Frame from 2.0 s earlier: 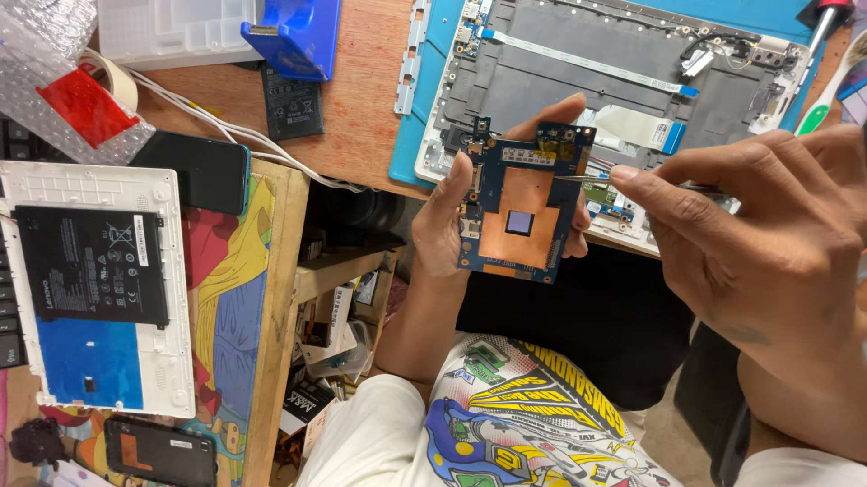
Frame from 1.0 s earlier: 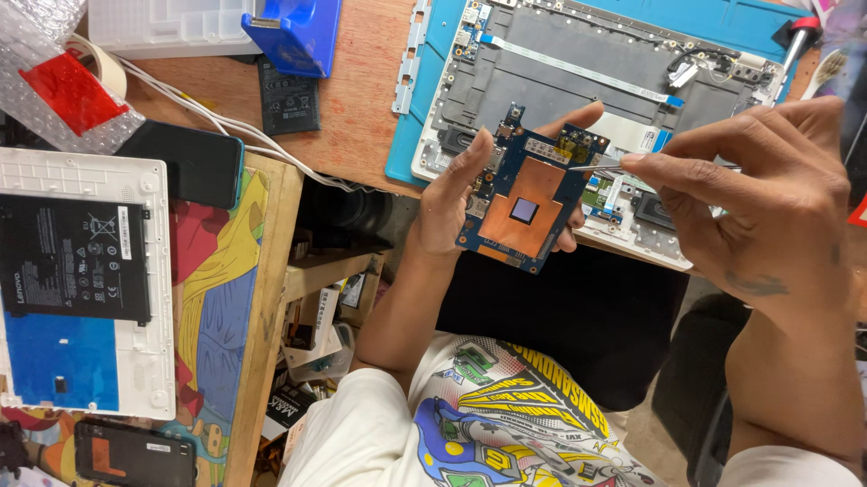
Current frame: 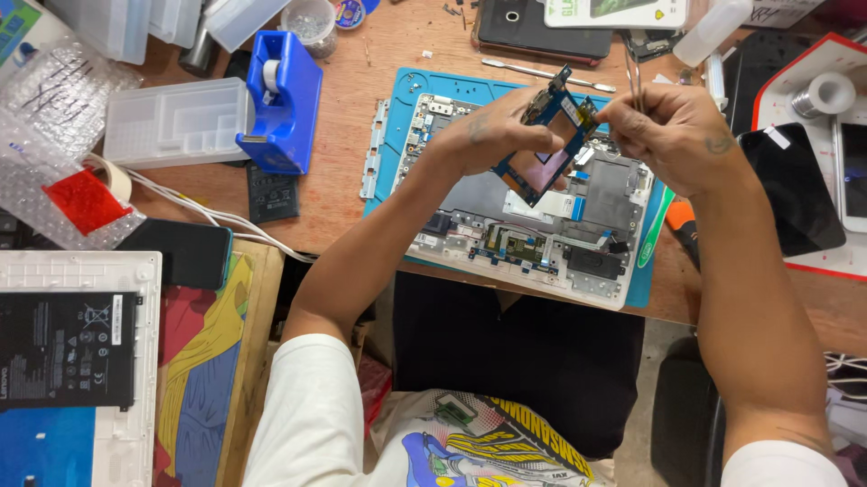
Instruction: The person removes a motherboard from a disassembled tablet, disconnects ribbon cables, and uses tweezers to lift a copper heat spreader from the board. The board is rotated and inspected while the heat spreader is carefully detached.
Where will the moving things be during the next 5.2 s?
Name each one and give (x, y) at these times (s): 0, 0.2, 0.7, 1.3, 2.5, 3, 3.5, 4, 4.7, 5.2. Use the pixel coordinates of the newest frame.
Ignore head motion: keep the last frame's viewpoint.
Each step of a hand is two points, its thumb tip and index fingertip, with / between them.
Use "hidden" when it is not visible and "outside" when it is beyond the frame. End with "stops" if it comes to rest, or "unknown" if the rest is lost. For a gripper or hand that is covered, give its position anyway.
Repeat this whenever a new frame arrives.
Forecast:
blue motherboard: (546, 139) (547, 139) (560, 93) (556, 102) (552, 95) (549, 92) (547, 91) (555, 116) stops
copper heat spreader: (543, 152) (541, 152) (552, 102) (539, 111) (537, 110) (535, 107) (533, 103) (542, 125) stops
metal tweezers: (635, 81) (642, 80) (668, 60) (676, 103) (606, 127) (606, 123) (629, 115) (637, 119) (628, 122) (629, 120)
left hand: (555, 143)/(564, 122) (553, 147)/(563, 136) (572, 136)/(541, 47) (561, 148)/(535, 65) (570, 145)/(529, 51) (574, 140)/(531, 51) (553, 141)/(544, 33) (550, 170)/(575, 63) (551, 179)/(576, 70) (556, 180)/(577, 67)
right hand: (617, 110)/(605, 120) (614, 114)/(611, 117) (630, 90)/(626, 102) (670, 102)/(665, 86) (608, 136)/(617, 129) (607, 130)/(614, 119) (633, 127)/(639, 122) (652, 124)/(647, 123) (642, 127)/(646, 128) (646, 122)/(648, 124)

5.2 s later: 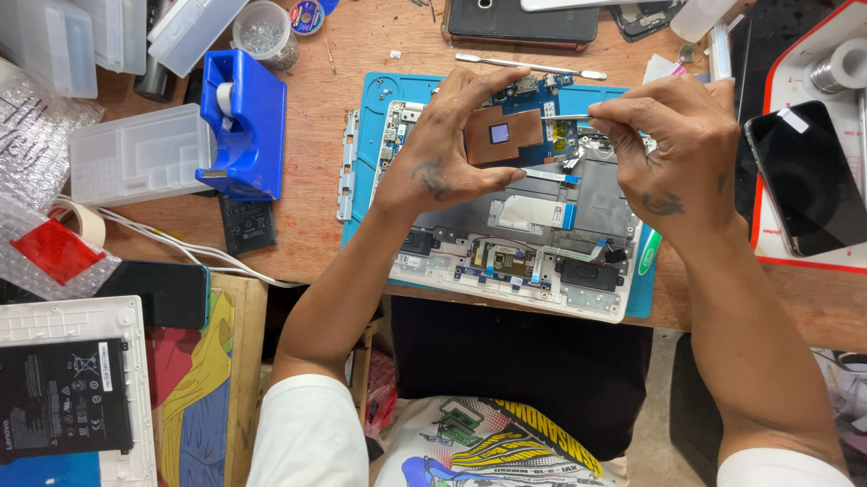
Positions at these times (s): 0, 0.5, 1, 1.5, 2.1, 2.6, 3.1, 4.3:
blue motherboard: (513, 123) (513, 126) (530, 142) (531, 82) (483, 107) (487, 120) (481, 121) (499, 130)
copper heat spreader: (503, 133) (501, 136) (517, 149) (524, 74) (477, 98) (483, 110) (479, 112) (497, 122)
metal tweezers: (584, 118) (583, 121) (624, 111) (654, 87) (580, 120) (549, 145) (542, 146) (555, 131)
left hand: (521, 185)/(525, 70) (519, 186)/(526, 71) (521, 187)/(554, 91) (522, 150)/(471, 25) (432, 69)/(456, 46) (442, 75)/(466, 52) (435, 77)/(464, 54) (456, 84)/(485, 61)
right hand: (602, 118)/(603, 121) (599, 120)/(600, 123) (592, 118)/(598, 109) (611, 96)/(599, 108) (591, 127)/(587, 109) (566, 146)/(562, 149) (553, 150)/(554, 149) (569, 137)/(570, 135)

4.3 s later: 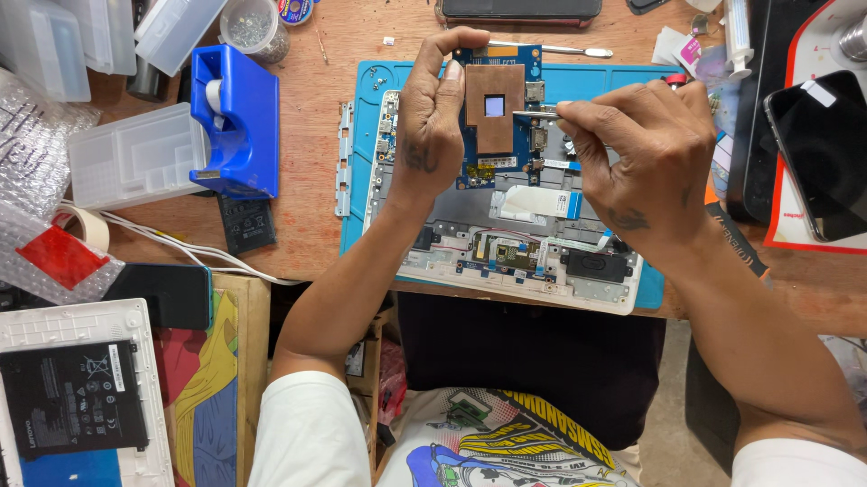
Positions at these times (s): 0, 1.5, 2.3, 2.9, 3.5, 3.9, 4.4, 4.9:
metal tweezers: (555, 115) (578, 107) (575, 111) (574, 114) (563, 117) stops
left hand: (450, 67)/(480, 41) (463, 69)/(502, 55) (460, 72)/(499, 53) (465, 76)/(496, 62) (446, 72)/(474, 46) (444, 78)/(469, 51) (439, 74)/(467, 46) (433, 72)/(463, 52)
right hand: (570, 121)/(571, 119) (624, 116)/(605, 114) (607, 122)/(599, 116) (610, 121)/(600, 120) (575, 124)/(580, 125) (571, 127)/(578, 119) (567, 124)/(572, 114) (566, 123)/(570, 105)

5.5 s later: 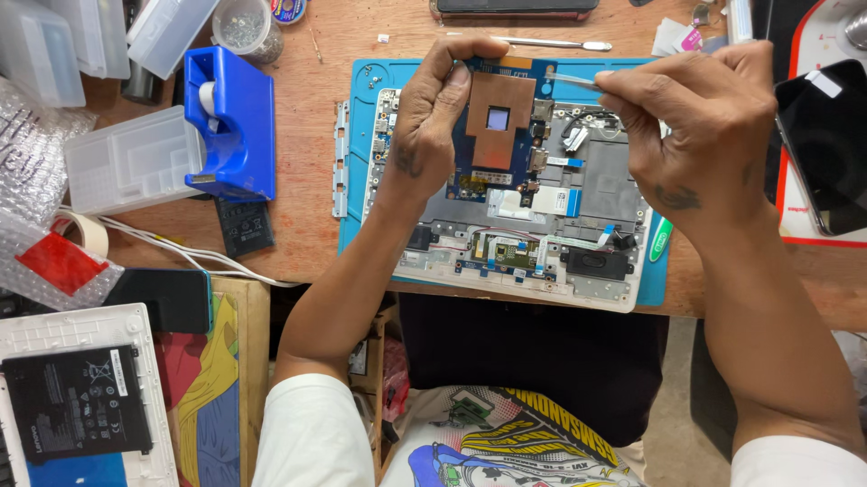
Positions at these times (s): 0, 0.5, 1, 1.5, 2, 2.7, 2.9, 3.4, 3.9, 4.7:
blue motherboard: (497, 127) (502, 131) (508, 111) (529, 96) (526, 107) (521, 112) (521, 112) (526, 90) (521, 95) (529, 79)
copper heat spreader: (497, 120) (502, 124) (503, 104) (524, 90) (520, 100) (514, 106) (513, 107) (519, 88) (516, 94) (522, 71)
metal tweezers: (591, 84) (585, 93) (581, 85) (600, 66) (597, 71) (590, 76) (586, 84) (596, 71) (595, 72) (610, 60)
left hand: (458, 72)/(497, 54) (469, 75)/(501, 56) (466, 59)/(495, 52) (544, 174)/(517, 41) (541, 161)/(514, 58) (538, 162)/(508, 59) (534, 164)/(506, 63) (540, 147)/(495, 37) (543, 151)/(492, 48) (530, 133)/(490, 26)
right hand: (624, 105)/(615, 95) (606, 100)/(608, 95) (550, 129)/(549, 141) (567, 111)/(565, 121) (568, 115)/(566, 126) (564, 121)/(563, 133) (557, 126)/(562, 136) (559, 115)/(560, 119) (556, 114)/(560, 120) (563, 106)/(567, 111)

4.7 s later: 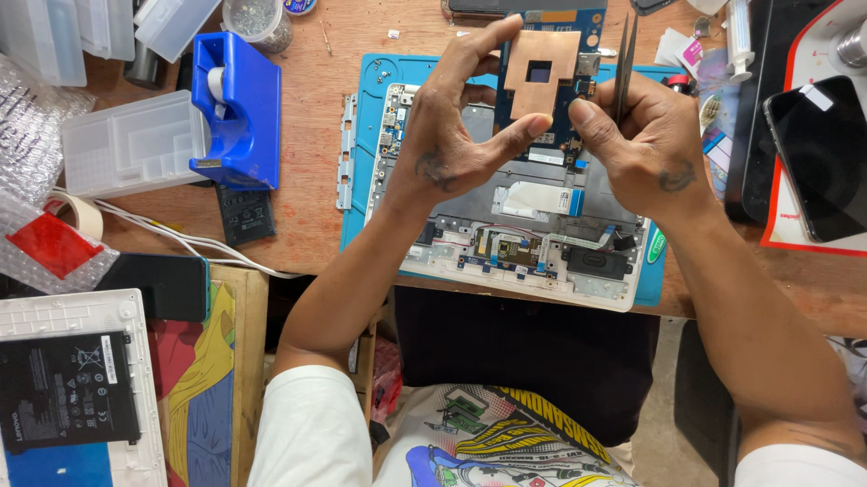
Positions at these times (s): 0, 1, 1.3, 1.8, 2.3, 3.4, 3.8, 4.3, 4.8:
blue motherboard: (546, 82) (537, 78) (538, 80) (515, 75) (518, 81) (522, 89) (530, 95) (551, 102) (580, 89)
copper heat spreader: (539, 74) (528, 79) (528, 80) (507, 70) (511, 75) (515, 84) (523, 92) (506, 74) (429, 53)
metal tweezers: (625, 68) (603, 93) (602, 96) (607, 75) (596, 67) (598, 66) (636, 35) (641, 49) (669, 45)
left hand: (547, 134)/(511, 29) (492, 73)/(517, 82) (489, 71)/(506, 100) (468, 57)/(482, 88) (479, 62)/(486, 102) (483, 66)/(488, 105) (490, 74)/(490, 113) (462, 61)/(490, 80) (394, 37)/(388, 76)
right hand: (578, 110)/(580, 116) (555, 124)/(567, 126) (550, 128)/(563, 128) (613, 88)/(609, 62) (619, 88)/(611, 77) (621, 87)/(616, 75) (626, 70)/(622, 78) (610, 81)/(610, 104) (659, 62)/(663, 87)

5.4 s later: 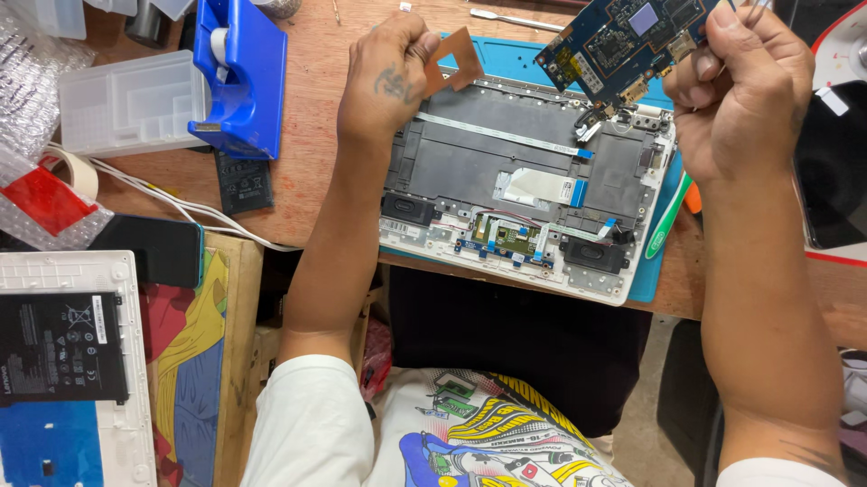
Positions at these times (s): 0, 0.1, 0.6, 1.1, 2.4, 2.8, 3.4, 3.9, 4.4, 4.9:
blue motherboard: (626, 45) (625, 44) (591, 56) (572, 37) (545, 118) stops
copper heat spreader: (451, 64) (457, 72) (477, 96) (491, 83) hidden hidden hidden hidden hidden hidden
metal tweezers: (749, 16) (749, 17) (708, 24) (682, 10) (632, 84) stops
left hand: (432, 31)/(418, 47) (442, 42)/(427, 59) (470, 66)/(458, 66) outside/(532, 42) (515, 40)/(526, 83) (515, 41)/(526, 83) (517, 43)/(525, 86) (516, 46)/(525, 88) (514, 44)/(525, 87) (520, 52)/(525, 87)
right hand: (726, 17)/(720, 61) (724, 12)/(718, 56) (684, 29)/(679, 61) (654, 41)/(646, 57) (620, 127)/(614, 144) stops

